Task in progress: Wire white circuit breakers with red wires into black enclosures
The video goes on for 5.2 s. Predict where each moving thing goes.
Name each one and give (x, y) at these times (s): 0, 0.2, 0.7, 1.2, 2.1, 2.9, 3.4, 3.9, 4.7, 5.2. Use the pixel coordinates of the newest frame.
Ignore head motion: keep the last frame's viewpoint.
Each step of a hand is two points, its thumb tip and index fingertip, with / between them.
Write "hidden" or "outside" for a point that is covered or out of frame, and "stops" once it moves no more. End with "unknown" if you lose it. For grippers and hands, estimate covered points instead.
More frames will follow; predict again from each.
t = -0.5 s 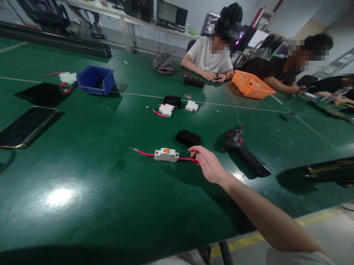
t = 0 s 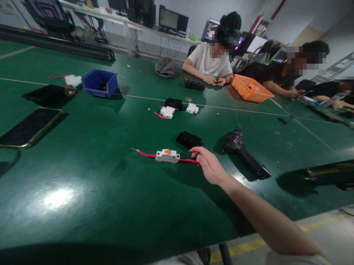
black cordless drill: (243, 152) (243, 152) (242, 149) (243, 150) (281, 185) (270, 211) (268, 209) (271, 212) (273, 209) (266, 148)
right hand: (198, 155)/(191, 152) (198, 155)/(191, 152) (227, 149)/(227, 137) (233, 152)/(239, 150) (291, 174)/(251, 182) (288, 225)/(233, 213) (281, 214)/(231, 209) (280, 217)/(234, 211) (276, 208)/(234, 205) (261, 142)/(240, 141)

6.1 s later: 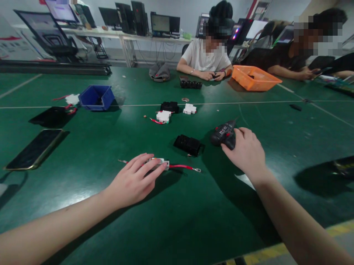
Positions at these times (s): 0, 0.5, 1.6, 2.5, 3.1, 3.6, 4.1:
white circuit breaker with two red wires: (159, 164) (147, 168) (143, 169) (141, 168) (137, 166) stops
black plastic enclosure: (188, 144) (188, 144) (188, 144) (189, 144) (192, 147) (192, 156) (192, 163)
left hand: (152, 176)/(168, 165) (153, 172)/(156, 165) (150, 173)/(156, 168) (150, 170)/(155, 166) (148, 166)/(152, 163) (147, 163)/(149, 160) (144, 164)/(148, 160)
right hand: (223, 142)/(232, 133) (195, 162)/(189, 155) (198, 155)/(199, 143) (198, 157)/(200, 138) (204, 151)/(200, 142) (204, 147)/(201, 155) (202, 150)/(203, 160)

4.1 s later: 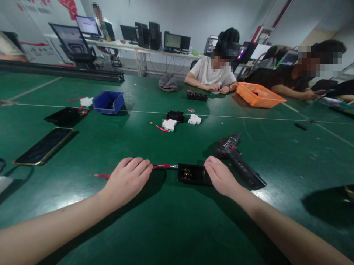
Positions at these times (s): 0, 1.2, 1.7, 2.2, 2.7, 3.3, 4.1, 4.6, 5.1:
black plastic enclosure: (195, 174) (194, 174) (192, 176) (186, 174) (187, 174) (187, 174) (187, 172) stops
right hand: (206, 163)/(206, 173) (195, 184)/(192, 167) (194, 186)/(190, 167) (190, 183)/(185, 164) (191, 184)/(186, 163) (192, 183)/(188, 164) (192, 183)/(186, 163) (193, 177)/(188, 159) (193, 178)/(189, 160)

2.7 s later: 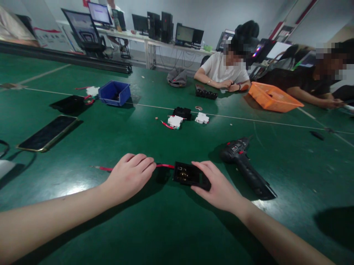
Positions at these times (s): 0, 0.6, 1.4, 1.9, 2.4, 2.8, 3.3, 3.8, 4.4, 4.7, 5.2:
right hand: (194, 186)/(191, 164) (196, 185)/(193, 165) (195, 185)/(191, 163) (197, 178)/(194, 159) (197, 180)/(194, 160) (198, 181)/(195, 159) (217, 182)/(212, 173) (217, 182)/(229, 190) (220, 184)/(227, 190) (220, 182)/(222, 186) (213, 176)/(212, 170)

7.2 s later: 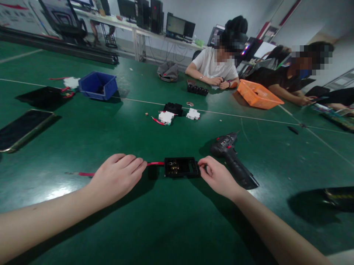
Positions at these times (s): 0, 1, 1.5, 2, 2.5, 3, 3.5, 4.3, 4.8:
left hand: (141, 170)/(147, 165) (141, 170)/(146, 165) (140, 170)/(146, 165) (138, 168)/(144, 165) (138, 167)/(139, 167) (137, 169)/(138, 169) (136, 170)/(138, 170) (138, 169)/(139, 168) (141, 169)/(144, 167)
right hand: (201, 168)/(198, 167) (201, 170)/(199, 170) (203, 166)/(198, 164) (203, 161)/(202, 157) (176, 163)/(172, 162) (172, 166)/(167, 164) (170, 170)/(169, 169) (174, 178)/(174, 158) (176, 178)/(176, 161)

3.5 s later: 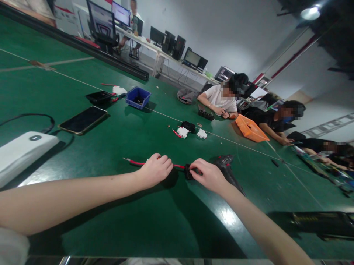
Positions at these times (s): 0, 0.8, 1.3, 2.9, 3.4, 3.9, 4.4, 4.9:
black cordless drill: (227, 171) (227, 171) (227, 171) (227, 171) (227, 171) (229, 172) (229, 172) (267, 192)
right hand: (192, 171)/(191, 170) (191, 178)/(193, 164) (193, 179)/(194, 166) (287, 255)/(254, 234) (224, 196)/(212, 199) (223, 173)/(230, 171) (222, 173)/(226, 176) (260, 179)/(242, 181)

